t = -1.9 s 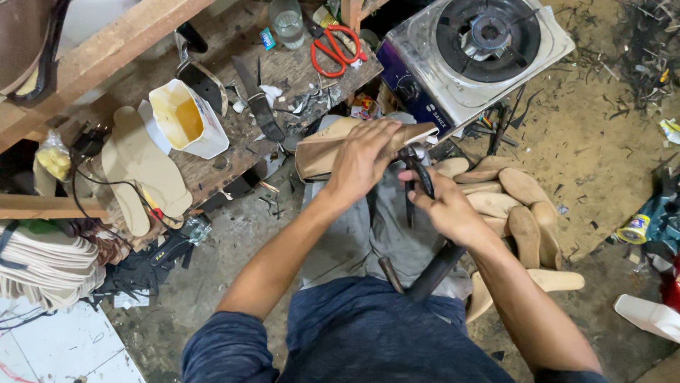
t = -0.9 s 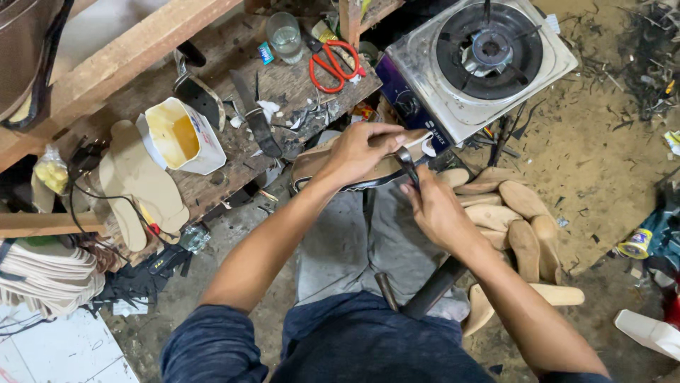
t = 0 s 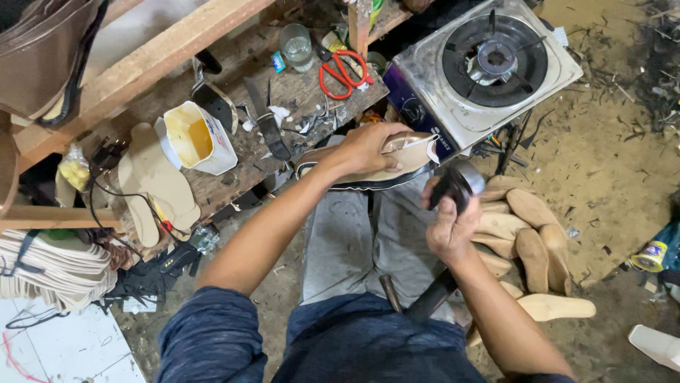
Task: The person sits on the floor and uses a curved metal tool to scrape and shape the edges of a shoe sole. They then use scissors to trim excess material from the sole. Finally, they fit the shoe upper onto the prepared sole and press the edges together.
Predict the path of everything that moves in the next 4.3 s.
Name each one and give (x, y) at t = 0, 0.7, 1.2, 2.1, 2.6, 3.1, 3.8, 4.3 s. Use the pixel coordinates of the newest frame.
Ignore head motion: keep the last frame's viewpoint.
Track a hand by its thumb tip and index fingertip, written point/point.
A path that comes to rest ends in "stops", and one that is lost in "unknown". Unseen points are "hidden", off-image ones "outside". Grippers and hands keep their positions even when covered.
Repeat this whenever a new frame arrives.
bronze leather shoe on a wooden last: (367, 161) (369, 155) (382, 167) (381, 156) (383, 158) (382, 159) (386, 180) (353, 166)
black metal lasting pincers: (453, 189) (408, 210) (379, 236) (361, 202) (373, 198) (360, 212) (347, 288) (347, 288)
left hand: (401, 171)/(412, 133) (343, 164)/(320, 142) (344, 211)/(347, 185) (334, 185)/(340, 156) (343, 173)/(342, 152) (337, 186)/(344, 148) (330, 209)/(345, 182) (343, 193)/(346, 174)
right hand: (437, 184)/(431, 188) (395, 219)/(409, 218) (377, 251)/(366, 230) (362, 214)/(370, 206) (381, 217)/(386, 202) (351, 216)/(358, 203) (420, 196)/(433, 175) (377, 236)/(385, 208)

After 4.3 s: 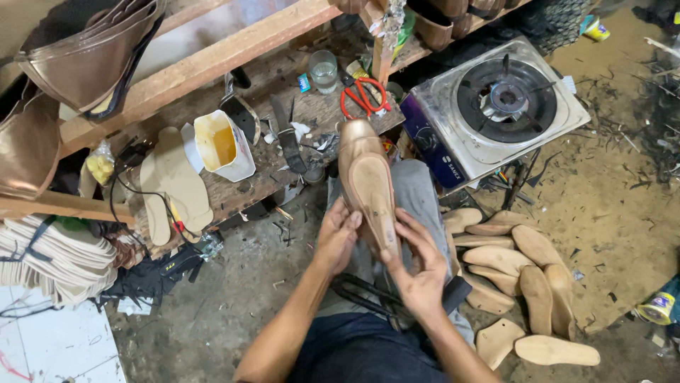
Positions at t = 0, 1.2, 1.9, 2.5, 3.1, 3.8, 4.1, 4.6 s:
bronze leather shoe on a wooden last: (368, 186) (566, 75) (581, 92) (558, 78) (499, 142) (381, 200) (401, 172) (393, 179)
left hand: (355, 211)/(359, 194) (369, 251)/(377, 244) (358, 247)/(366, 243) (356, 247)/(364, 241) (366, 217)/(377, 204) (379, 171)/(373, 154) (423, 175)/(424, 134) (440, 166)/(448, 134)
right hand: (386, 255)/(396, 228) (573, 111)/(569, 76) (589, 67)/(590, 74) (576, 96)/(588, 71) (516, 154)/(525, 130) (427, 300)/(424, 293) (427, 298)/(426, 291) (457, 172)/(468, 158)

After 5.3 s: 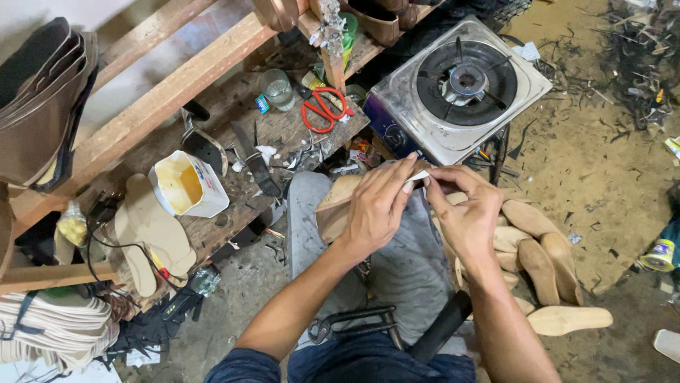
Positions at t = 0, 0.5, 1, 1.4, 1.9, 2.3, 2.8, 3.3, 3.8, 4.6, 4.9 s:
bronze leather shoe on a wooden last: (370, 197) (376, 195) (376, 196) (374, 197) (370, 193) (374, 194) (378, 201) (383, 195) (384, 197) (383, 202) (377, 198)
black metal lasting pincers: (351, 323) (340, 326) (439, 246) (432, 230) (453, 217) (427, 214) (453, 221) (420, 224) (433, 214) (448, 193) (440, 189)
left hand: (409, 184)/(412, 153) (408, 181)/(409, 150) (406, 189)/(407, 156) (398, 191)/(402, 162) (402, 205)/(401, 164) (398, 194)/(409, 153) (404, 205)/(412, 165) (392, 209)/(407, 166) (402, 200)/(420, 159) (418, 193)/(428, 156) (413, 190)/(426, 151)
right hand: (430, 178)/(433, 169) (345, 345)/(342, 314) (451, 253)/(432, 239) (438, 246)/(426, 243) (442, 216)/(435, 222) (415, 217)/(412, 217) (432, 218)/(435, 231) (409, 226)/(408, 239) (426, 220)/(425, 227) (447, 215)/(456, 206) (439, 212)/(445, 200)

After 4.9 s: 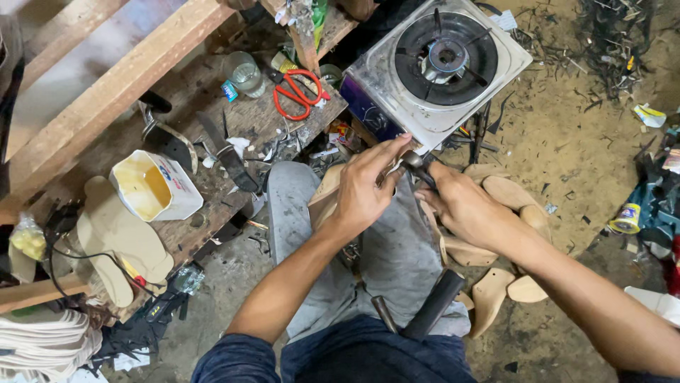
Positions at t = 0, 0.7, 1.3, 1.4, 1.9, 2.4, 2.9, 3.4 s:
bronze leather shoe on a wooden last: (359, 185) (364, 184) (363, 187) (363, 185) (366, 188) (364, 195) (363, 199) (361, 203)
black metal lasting pincers: (424, 173) (429, 168) (420, 177) (418, 172) (414, 176) (413, 179) (405, 194) (402, 202)
left hand: (396, 175)/(408, 134) (393, 173)/(407, 132) (389, 165)/(394, 139) (390, 163)/(395, 139) (388, 165)/(396, 144) (387, 167)/(400, 152) (388, 168)/(395, 150) (383, 173)/(394, 153)
right hand: (423, 196)/(429, 183) (447, 195)/(444, 183) (431, 192)/(434, 184) (431, 192)/(433, 183) (420, 192)/(424, 183) (422, 196)/(424, 190) (422, 204)/(422, 193) (413, 205)/(415, 191)

